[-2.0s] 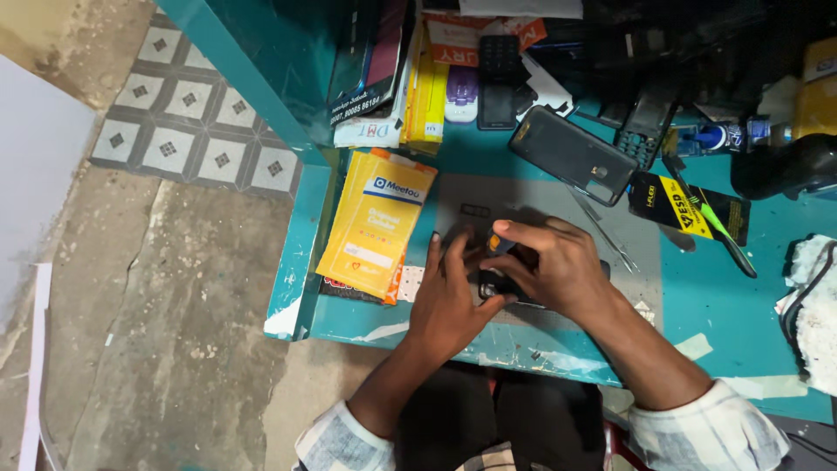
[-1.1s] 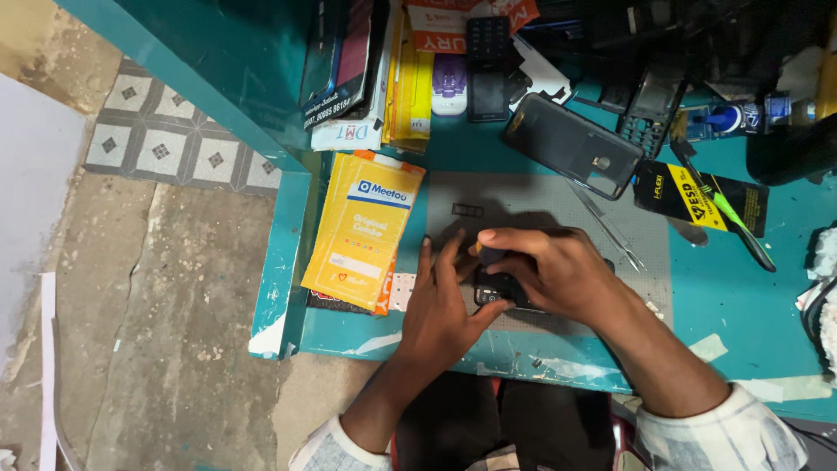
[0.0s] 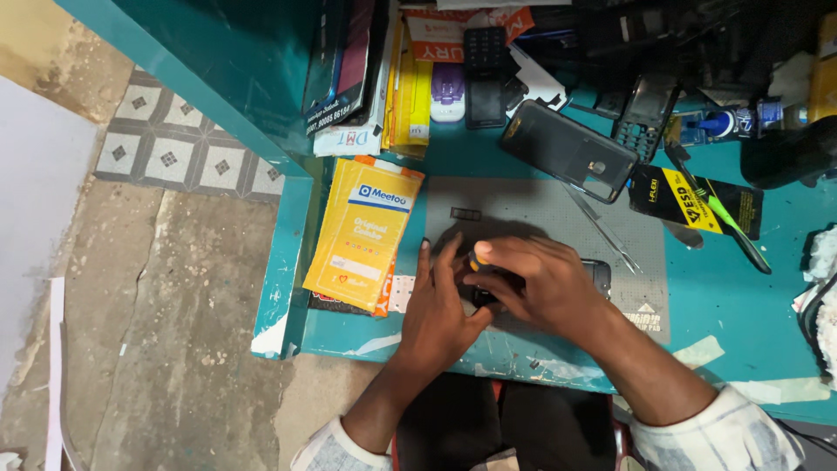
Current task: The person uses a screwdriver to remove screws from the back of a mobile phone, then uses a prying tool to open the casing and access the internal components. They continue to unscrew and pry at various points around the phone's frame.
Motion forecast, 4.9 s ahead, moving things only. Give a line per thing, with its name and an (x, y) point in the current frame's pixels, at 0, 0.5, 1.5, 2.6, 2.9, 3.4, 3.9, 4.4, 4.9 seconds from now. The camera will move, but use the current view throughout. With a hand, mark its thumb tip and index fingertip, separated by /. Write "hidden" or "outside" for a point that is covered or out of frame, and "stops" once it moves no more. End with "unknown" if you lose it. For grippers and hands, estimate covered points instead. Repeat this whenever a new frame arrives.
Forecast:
black smartphone with exposed battery: (536, 283) (542, 288) (538, 288) (547, 299) (547, 273) (493, 270) (488, 247) (451, 254) (487, 248)
dark blue and orange screwdriver: (477, 262) (597, 186) (552, 197) (506, 258) stops
left hand: (499, 307)/(458, 237) (511, 323)/(467, 244) (504, 317)/(467, 246) (517, 334)/(496, 286) (506, 323)/(470, 266) (479, 294)/(486, 280) (485, 317)/(456, 255) (432, 263)/(449, 233) (437, 277)/(472, 238)
right hand: (472, 283)/(491, 244) (589, 210)/(672, 171) (575, 211)/(609, 169) (553, 307)/(551, 270) (552, 275)/(560, 251) (516, 285)/(506, 257) (486, 295)/(505, 255) (487, 270)/(485, 232) (514, 253)/(502, 226)

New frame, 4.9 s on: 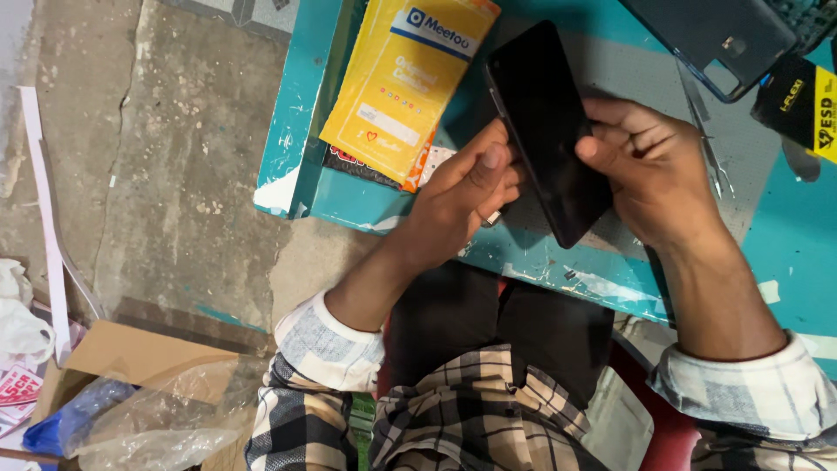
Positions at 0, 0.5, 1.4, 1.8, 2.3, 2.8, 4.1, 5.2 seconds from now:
black smartphone with exposed battery: (549, 131) (499, 132) (511, 171) (521, 152) (524, 154) stops
small black plastic phone speaker cover: hidden hidden (589, 180) (598, 178) (645, 205) (601, 220) (562, 234) (564, 224)
left hand: (494, 150)/(539, 112) (514, 144)/(535, 115) (500, 185)/(494, 143) (506, 186)/(475, 115) (506, 185)/(466, 118) (520, 210)/(526, 169) (525, 237)/(552, 201) (537, 244)/(546, 224)
right hand: (583, 143)/(576, 105) (517, 206)/(540, 158) (613, 183)/(607, 163) (613, 184)/(616, 164) (643, 215)/(681, 182) (614, 230)/(625, 221) (544, 266)/(577, 227) (569, 250)/(569, 229)

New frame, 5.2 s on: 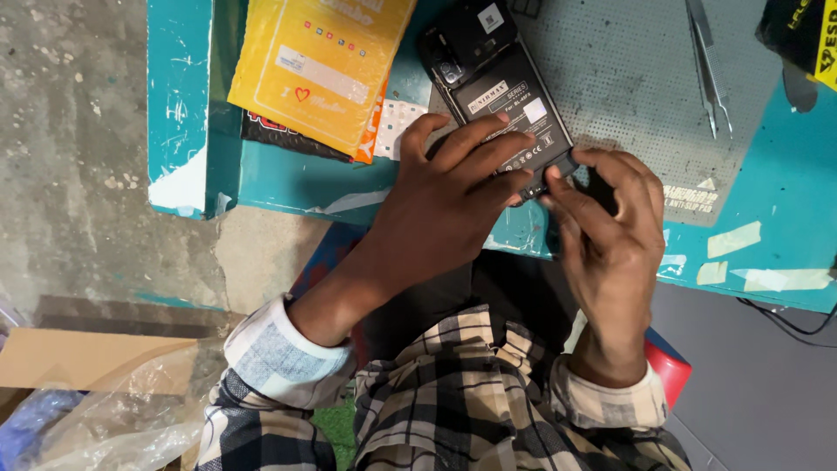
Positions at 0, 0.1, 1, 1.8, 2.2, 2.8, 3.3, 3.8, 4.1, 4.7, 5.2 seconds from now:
black smartphone with exposed battery: (497, 101) (497, 100) (493, 98) (483, 96) (475, 104) (457, 103) (456, 105) stops
left hand: (513, 202)/(522, 178) (513, 201)/(521, 181) (511, 205)/(524, 184) (513, 234)/(543, 168) (500, 226)/(529, 172) (494, 230)/(496, 170) (492, 231)/(498, 172) (489, 231)/(498, 171) (490, 232)/(499, 172) (488, 230)/(500, 170) (484, 233)/(492, 173)
right hand: (546, 203)/(548, 181) (564, 212)/(549, 178) (578, 200)/(567, 180) (573, 214)/(567, 183) (730, 206)/(736, 208) outside (835, 272)/outside (819, 278)/(835, 281) outside outside outside

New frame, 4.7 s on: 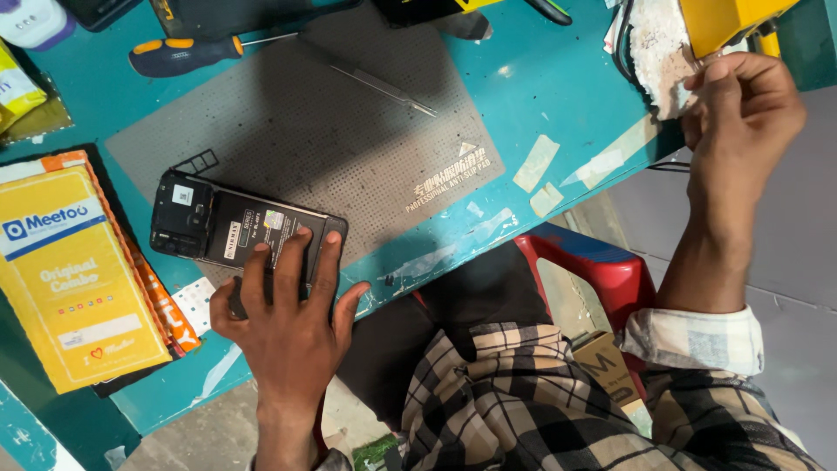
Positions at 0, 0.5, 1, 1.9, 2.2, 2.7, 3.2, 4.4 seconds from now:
black smartphone with exposed battery: (247, 230) (246, 230) (246, 230) (246, 230) (247, 229) (253, 216) stops
left hand: (366, 285)/(332, 238) (365, 290)/(330, 243) (365, 289)/(329, 244) (361, 293)/(330, 242) (366, 289)/(332, 242) (376, 278)/(341, 232) (377, 313)/(367, 307) (318, 266)/(310, 244)
right hand: (719, 64)/(715, 76) (733, 70)/(716, 86) (713, 74)/(717, 81) (672, 159)/(668, 153) (658, 166)/(648, 162) (512, 160)/(511, 145) (413, 267)/(382, 229) unknown

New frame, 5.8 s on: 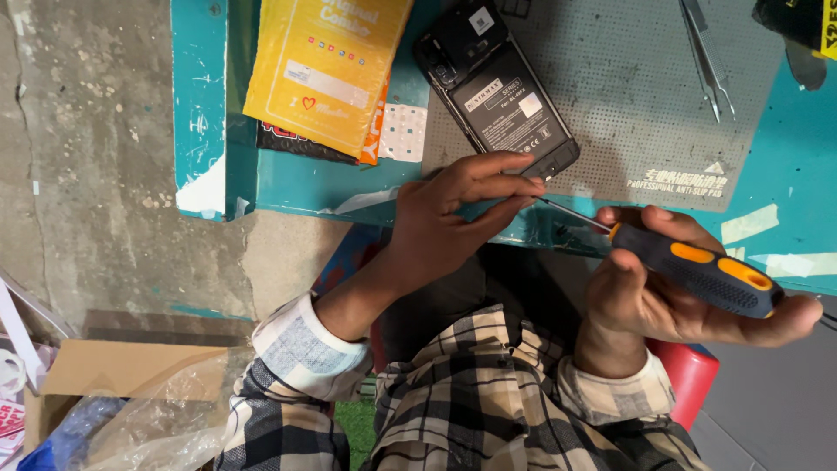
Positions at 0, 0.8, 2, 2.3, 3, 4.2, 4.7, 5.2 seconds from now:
dark blue and orange screwdriver: (670, 260) (662, 251) (650, 221) (646, 216) (641, 203) (661, 172) (626, 184) (640, 163)
left hand: (525, 200)/(517, 156) (534, 207)/(534, 179) (499, 191)/(535, 150) (498, 193)/(528, 142) (491, 195)/(522, 136) (523, 186)/(531, 152) stops
right hand: (631, 235)/(800, 309) (622, 264)/(760, 262) (619, 204)/(760, 260) (614, 200)/(745, 248) (606, 190)/(738, 228) (612, 171)/(759, 169) (569, 186)/(697, 178) (581, 184)/(728, 152)

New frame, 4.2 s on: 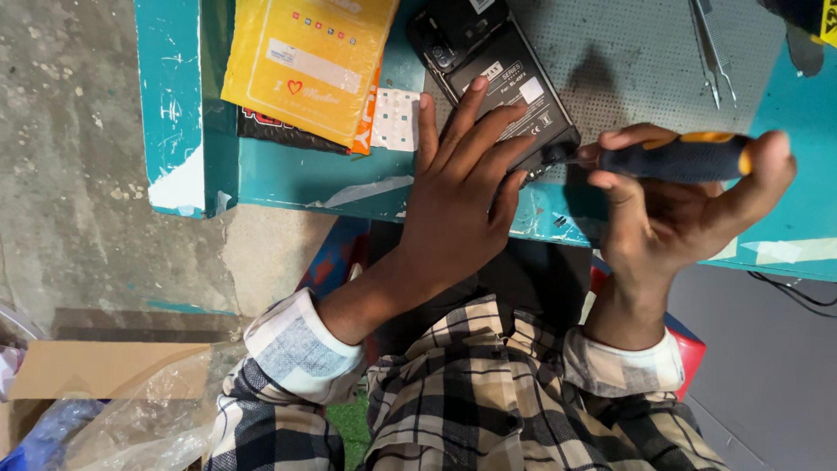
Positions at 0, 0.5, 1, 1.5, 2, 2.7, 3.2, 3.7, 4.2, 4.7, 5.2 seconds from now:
black smartphone with exposed battery: (493, 81) (494, 82) (493, 79) (494, 81) (495, 81) (496, 81) (496, 81) (494, 81) (495, 74) (485, 66) (488, 66)
dark blue and orange screwdriver: (660, 158) (625, 172) (640, 150) (633, 165) (639, 171) (636, 165) (628, 157) (624, 163) (633, 160) (634, 139) (627, 132)
left hand: (518, 174)/(527, 138) (517, 173)/(526, 145) (521, 172)/(526, 145) (520, 170)/(527, 145) (520, 172)/(527, 146) (522, 171)/(526, 146) (517, 171)/(529, 144) (512, 162)/(528, 148) (533, 154)/(537, 156) (537, 158)/(526, 159) (533, 157)/(516, 152)
right hand: (609, 157)/(765, 155) (566, 173)/(706, 165) (578, 171)/(738, 138) (569, 180)/(711, 155) (568, 181)/(715, 176) (589, 165)/(716, 151) (559, 167)/(691, 159) (581, 171)/(690, 149) (582, 174)/(705, 142) (587, 159)/(693, 118) (583, 143)/(696, 115)

